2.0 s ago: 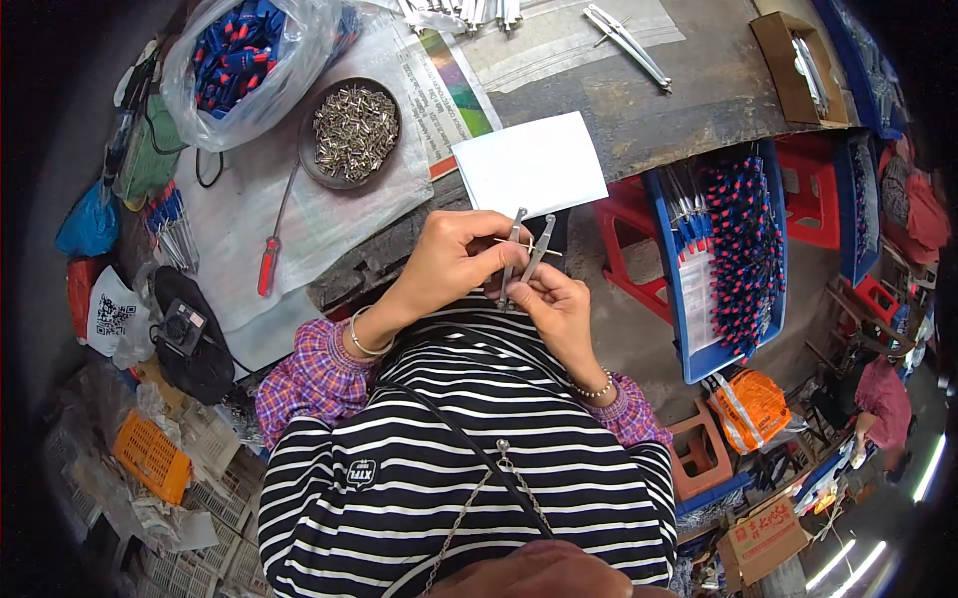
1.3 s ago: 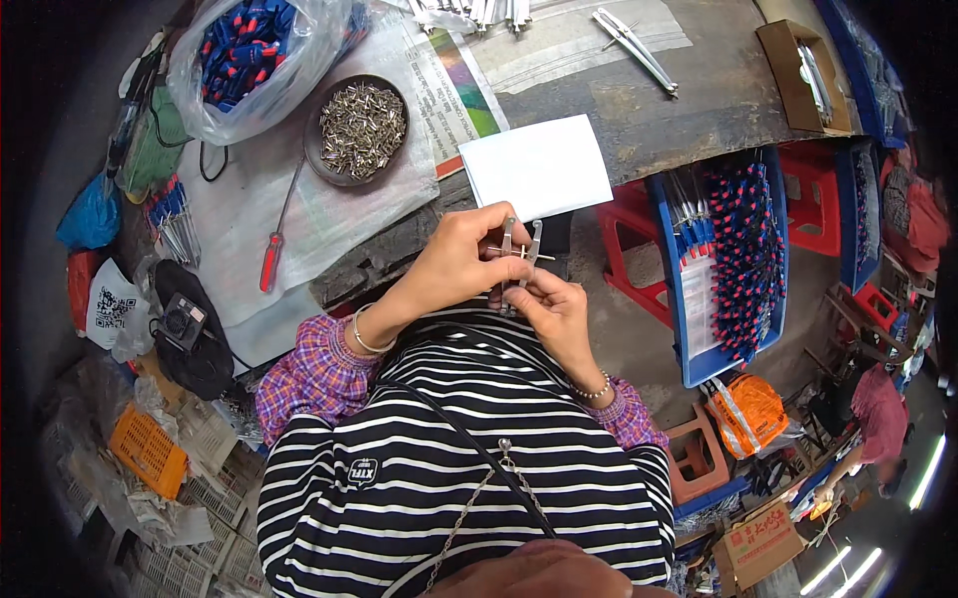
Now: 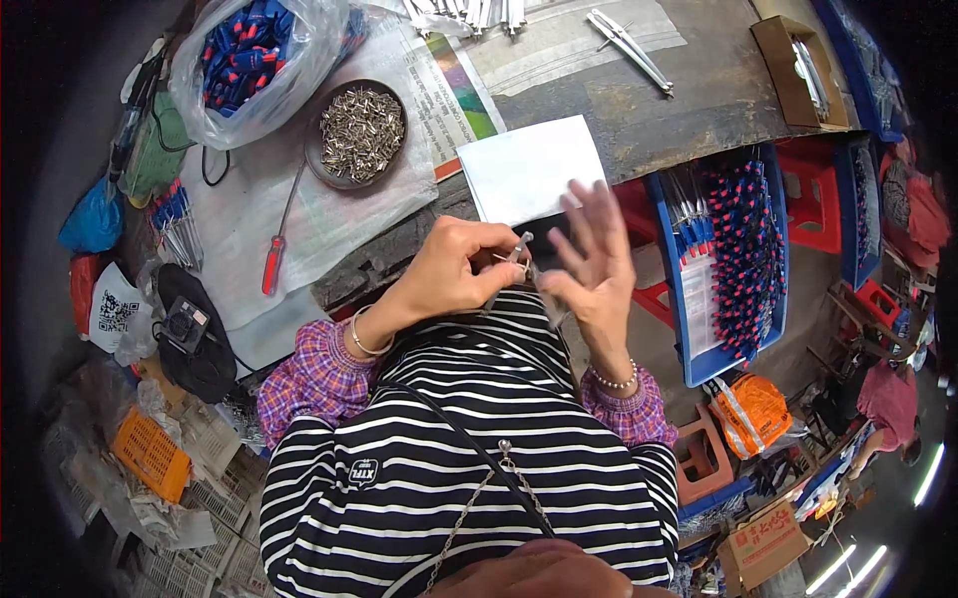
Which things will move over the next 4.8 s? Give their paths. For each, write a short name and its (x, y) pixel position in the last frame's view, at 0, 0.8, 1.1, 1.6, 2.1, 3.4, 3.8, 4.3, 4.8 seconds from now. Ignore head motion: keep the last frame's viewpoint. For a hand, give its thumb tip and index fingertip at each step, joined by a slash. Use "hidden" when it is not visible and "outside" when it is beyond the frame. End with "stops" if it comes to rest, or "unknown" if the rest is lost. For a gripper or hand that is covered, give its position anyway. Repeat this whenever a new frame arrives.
metal drafting compass: (530, 275) (524, 257) (517, 262) (520, 260) (524, 260) (517, 258) (531, 280) (517, 254) (516, 258)
left hand: (513, 271)/(518, 257) (514, 251)/(519, 238) (520, 249)/(517, 249) (523, 246)/(516, 247) (526, 248)/(521, 247) (512, 255)/(517, 241) (511, 284)/(524, 272) (508, 247)/(517, 230) (516, 247)/(516, 246)
right hand: (537, 281)/(602, 185) (512, 290)/(501, 275) (508, 290)/(497, 284) (512, 291)/(500, 283) (516, 290)/(505, 283) (510, 290)/(511, 255) (555, 256)/(624, 183) (508, 287)/(499, 268) (506, 291)/(494, 279)

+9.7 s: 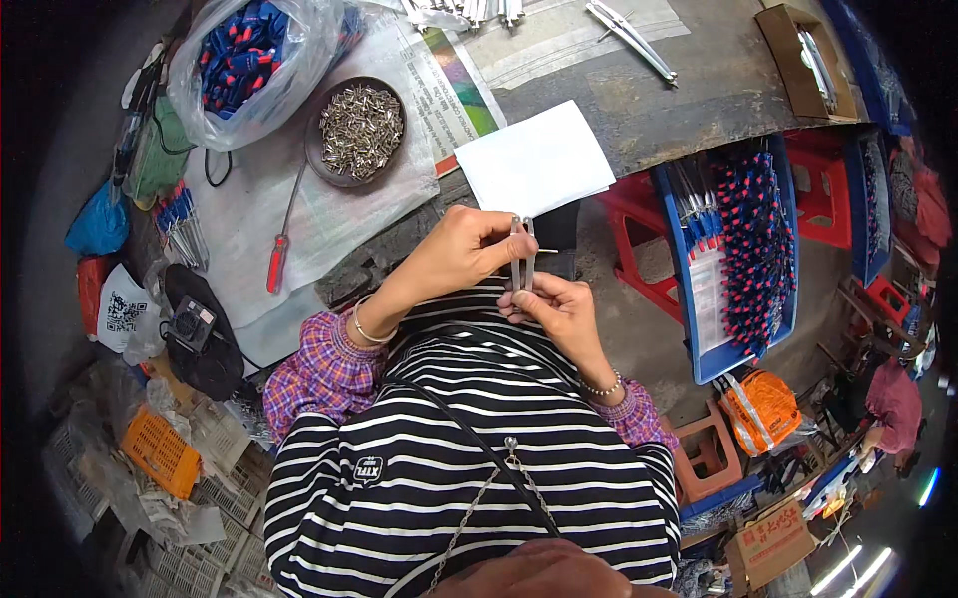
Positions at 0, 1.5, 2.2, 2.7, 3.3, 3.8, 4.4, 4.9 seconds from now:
metal drafting compass: (522, 262) (519, 262) (596, 237) (632, 204) (594, 230) (530, 256) (519, 258) (515, 259)
red-handled screwdriver: (284, 229) (284, 229) (284, 229) (288, 215) (273, 233) (470, 182) (488, 188) (493, 207)
left hand: (523, 258)/(517, 251) (522, 252)/(519, 244) (405, 224)/(407, 194) (288, 233)/(279, 210) (271, 250)/(264, 234) (487, 223)/(490, 202) (506, 229)/(501, 225) (504, 253)/(507, 238)
right hand: (518, 293)/(507, 287) (516, 294)/(503, 287) (594, 246)/(584, 248) (633, 210)/(626, 211) (590, 243)/(574, 239) (533, 272)/(517, 268) (516, 273)/(499, 268) (522, 271)/(507, 263)

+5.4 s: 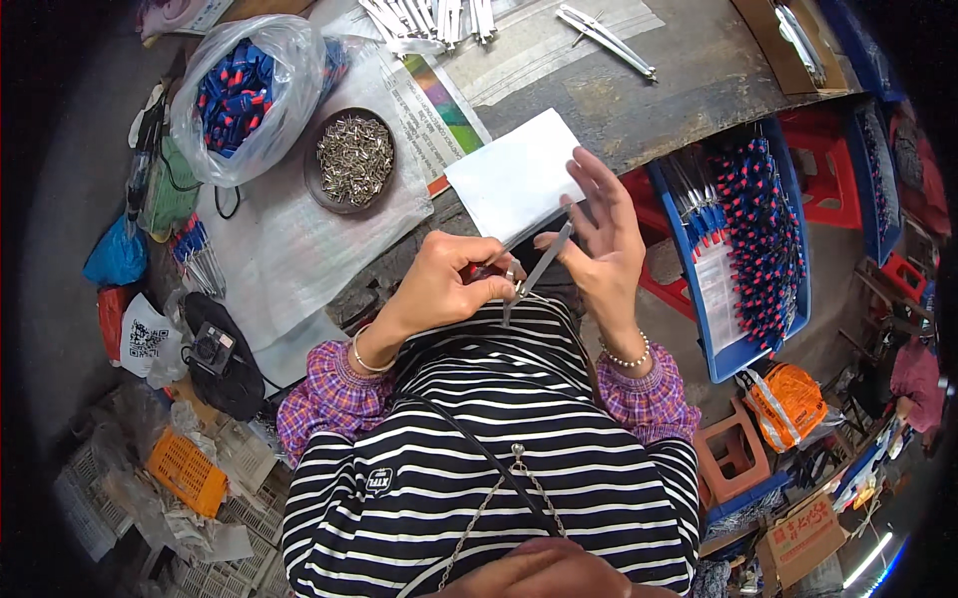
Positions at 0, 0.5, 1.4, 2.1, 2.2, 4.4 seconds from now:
metal drafting compass: (530, 278) (539, 277) (553, 269) (525, 345) (525, 346) (527, 318)
red-handled screwdriver: (501, 254) (502, 261) (508, 267) (517, 307) (517, 310) (485, 291)
left hand: (507, 290)/(510, 276) (503, 274)/(509, 260) (501, 272)/(514, 262) (502, 299)/(537, 288) (502, 300)/(537, 289) (481, 273)/(497, 261)
right hand: (551, 237)/(579, 165) (538, 261)/(534, 227) (551, 260)/(515, 262) (520, 358)/(537, 244) (520, 358)/(541, 242) (526, 297)/(504, 252)

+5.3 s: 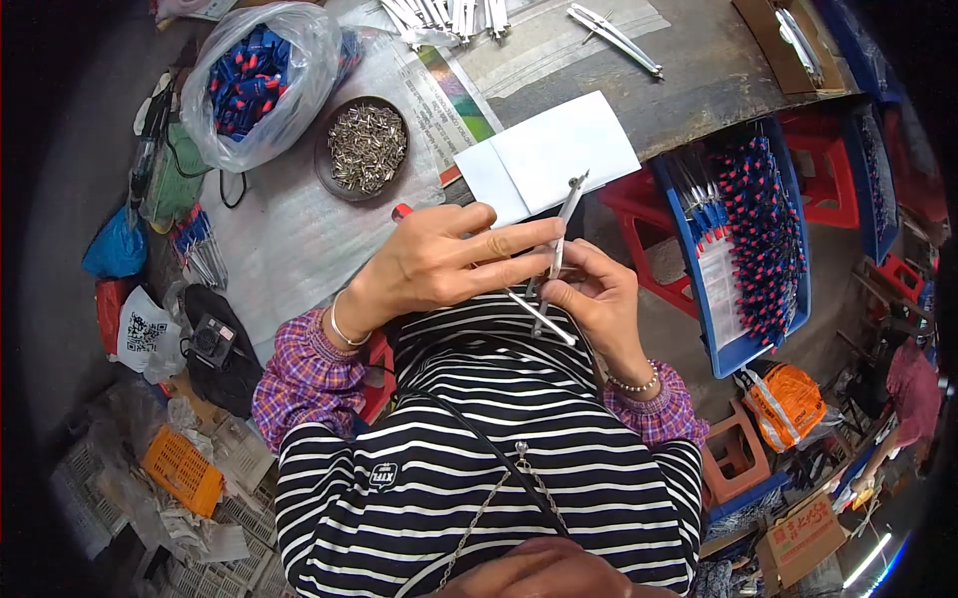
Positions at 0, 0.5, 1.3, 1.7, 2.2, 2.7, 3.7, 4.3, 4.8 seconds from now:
metal drafting compass: (555, 257) (552, 263) (578, 255) (539, 248) (530, 241) (528, 241) (518, 258) (518, 263) (519, 245)
red-handled screwdriver: (494, 281) (502, 272) (511, 270) (486, 229) (472, 222) (474, 217) (470, 218) (484, 230) (461, 231)
left hand: (504, 266)/(541, 255) (510, 253)/(548, 250) (528, 259)/(547, 243) (523, 255)/(526, 234) (519, 246)/(517, 226) (519, 246)/(519, 225) (517, 253)/(519, 237) (500, 242)/(502, 229) (503, 239)/(503, 229)
right hand: (542, 288)/(541, 243) (537, 294)/(534, 249) (561, 274)/(563, 236) (542, 262)/(549, 229) (528, 275)/(523, 256) (520, 277)/(518, 258) (527, 284)/(520, 263) (502, 295)/(551, 194) (504, 270)/(499, 251)

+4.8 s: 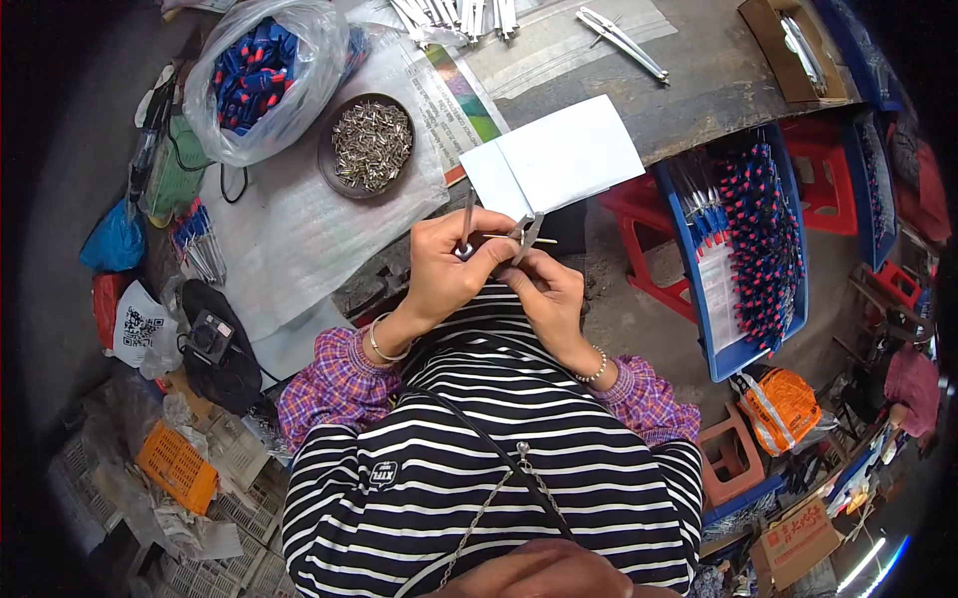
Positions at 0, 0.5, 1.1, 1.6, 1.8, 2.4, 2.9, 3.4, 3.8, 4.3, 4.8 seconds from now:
metal drafting compass: (522, 247) (523, 245) (523, 242) (523, 244) (522, 245) (516, 248) (510, 248) (508, 249) (506, 252) (488, 265) (508, 242)
red-handled screwdriver: (465, 232) (459, 224) (480, 213) (473, 220) (466, 221) (484, 214) (482, 211) (477, 210) (487, 215) (445, 206) (441, 186)
left hand: (508, 240)/(508, 230) (515, 232)/(513, 222) (512, 246)/(515, 224) (511, 245)/(513, 221) (511, 248)/(512, 223) (518, 244)/(512, 237) (512, 234)/(504, 228) (509, 246)/(505, 233) (511, 249)/(504, 243) (485, 227)/(486, 228) (490, 206)/(488, 204)
right hand: (506, 271)/(502, 252) (504, 275)/(499, 261) (508, 278)/(502, 256) (503, 275)/(497, 263) (502, 276)/(496, 261) (497, 282)/(491, 267) (497, 283)/(487, 271) (500, 283)/(489, 271) (499, 285)/(489, 272) (508, 291)/(498, 267) (624, 191)/(623, 163)

